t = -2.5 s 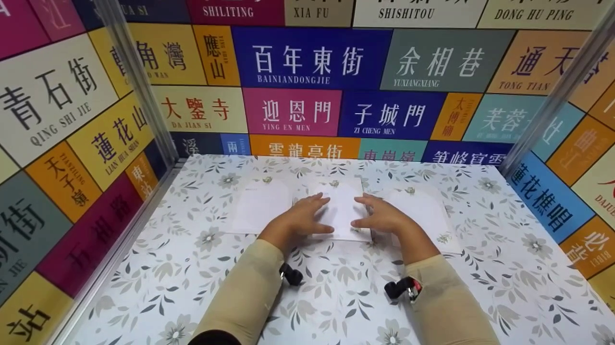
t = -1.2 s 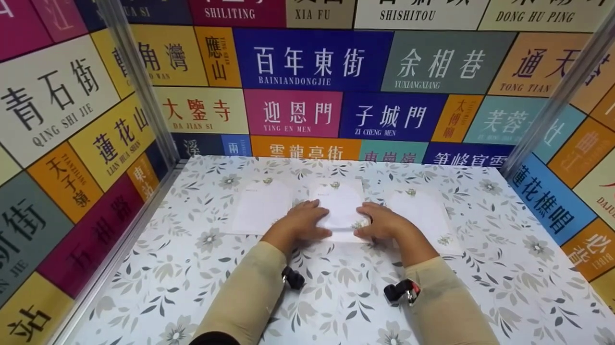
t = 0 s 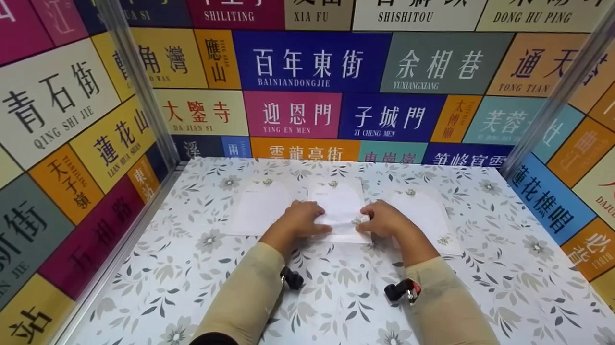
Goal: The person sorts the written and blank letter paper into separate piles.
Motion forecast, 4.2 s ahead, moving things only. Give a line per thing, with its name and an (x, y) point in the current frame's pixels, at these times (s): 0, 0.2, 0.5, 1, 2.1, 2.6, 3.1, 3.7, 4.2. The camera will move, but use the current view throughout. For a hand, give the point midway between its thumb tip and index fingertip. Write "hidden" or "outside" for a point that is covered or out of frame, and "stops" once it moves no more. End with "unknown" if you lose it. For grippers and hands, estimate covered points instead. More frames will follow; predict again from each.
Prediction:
written floral letter sheet: (337, 206) (338, 207) (339, 207) (340, 208) (328, 201) (305, 196) (277, 196) (265, 203) (264, 206)
left hand: (333, 217) (333, 214) (325, 205) (318, 203) (305, 193) (282, 190) (253, 192) (242, 199) (242, 199)
right hand: (365, 214) (364, 211) (370, 203) (372, 207) (359, 198) (338, 196) (309, 197) (294, 205) (293, 207)

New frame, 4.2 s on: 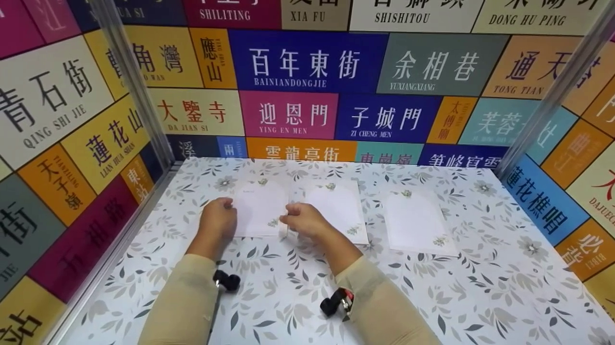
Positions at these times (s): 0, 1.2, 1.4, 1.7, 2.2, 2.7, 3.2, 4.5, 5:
left hand: (238, 200) (297, 191) (305, 192) (319, 192) (328, 201) (334, 221) (334, 222) (331, 218) (332, 214)
right hand: (289, 207) (338, 194) (348, 195) (359, 196) (360, 202) (354, 223) (355, 223) (357, 221) (358, 213)

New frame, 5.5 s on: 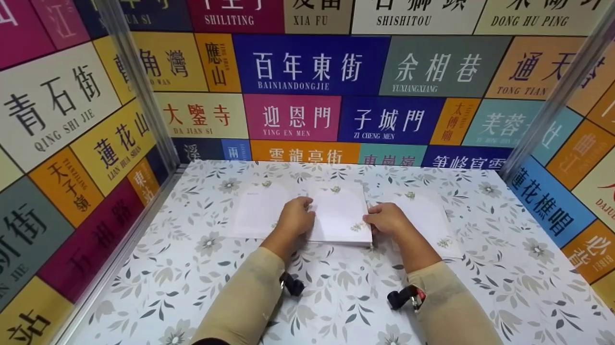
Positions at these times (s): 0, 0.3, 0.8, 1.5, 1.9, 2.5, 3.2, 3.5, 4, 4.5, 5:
blank floral letter sheet: (339, 212) (338, 212) (345, 211) (388, 212) (412, 214) (419, 220) stops
left hand: (318, 203) (314, 205) (322, 202) (364, 205) (390, 211) (401, 217) (403, 216) (398, 214) (375, 206) (340, 197) (323, 196)
right hand: (371, 210) (370, 211) (378, 209) (422, 212) (445, 214) (453, 224) (452, 219) (445, 211) (428, 203) (392, 196) (366, 196)

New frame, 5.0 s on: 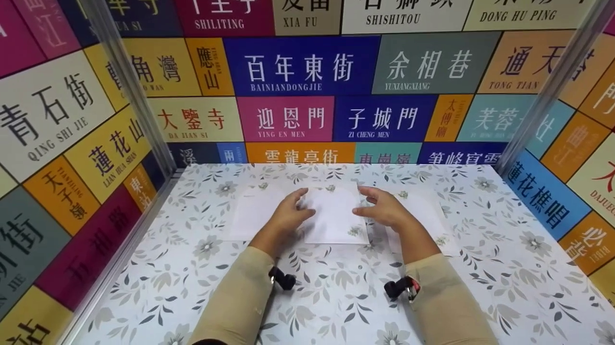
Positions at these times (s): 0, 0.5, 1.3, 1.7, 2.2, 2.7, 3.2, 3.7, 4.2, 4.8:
blank floral letter sheet: (334, 213) (334, 213) (334, 211) (333, 208) (334, 209) (334, 209) (335, 207) (336, 207) (335, 206) (344, 198)
left hand: (319, 196) (329, 214) (330, 220) (325, 217) (324, 218) (324, 217) (322, 212) (312, 206) (312, 206) (322, 205)
right hand: (362, 195) (357, 216) (358, 222) (361, 220) (361, 220) (362, 218) (363, 211) (370, 207) (369, 206) (379, 201)

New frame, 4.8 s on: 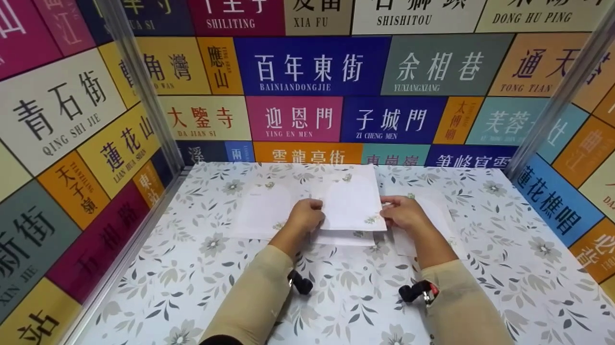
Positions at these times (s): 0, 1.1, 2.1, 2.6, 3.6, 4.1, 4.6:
blank floral letter sheet: (352, 198) (415, 204) (426, 218) stops
left hand: (328, 206) (390, 210) (400, 219) (393, 210) (333, 193) (324, 192) (335, 207)
right hand: (386, 202) (452, 212) (464, 223) (456, 211) (388, 197) (374, 198) (365, 213)

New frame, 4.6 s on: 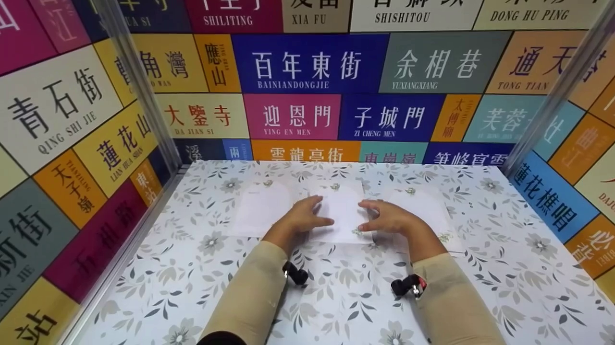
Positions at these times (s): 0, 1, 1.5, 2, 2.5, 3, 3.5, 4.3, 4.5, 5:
written floral letter sheet: (339, 211) (340, 211) (340, 209) (340, 209) (341, 210) (342, 210) (335, 202) (286, 198) (277, 197) (268, 204)
left hand: (334, 205) (336, 217) (335, 216) (334, 215) (335, 209) (322, 200) (312, 193) (263, 191) (256, 191) (247, 194)
right hand: (364, 211) (364, 222) (365, 218) (366, 219) (370, 211) (375, 205) (368, 198) (319, 198) (310, 198) (300, 204)

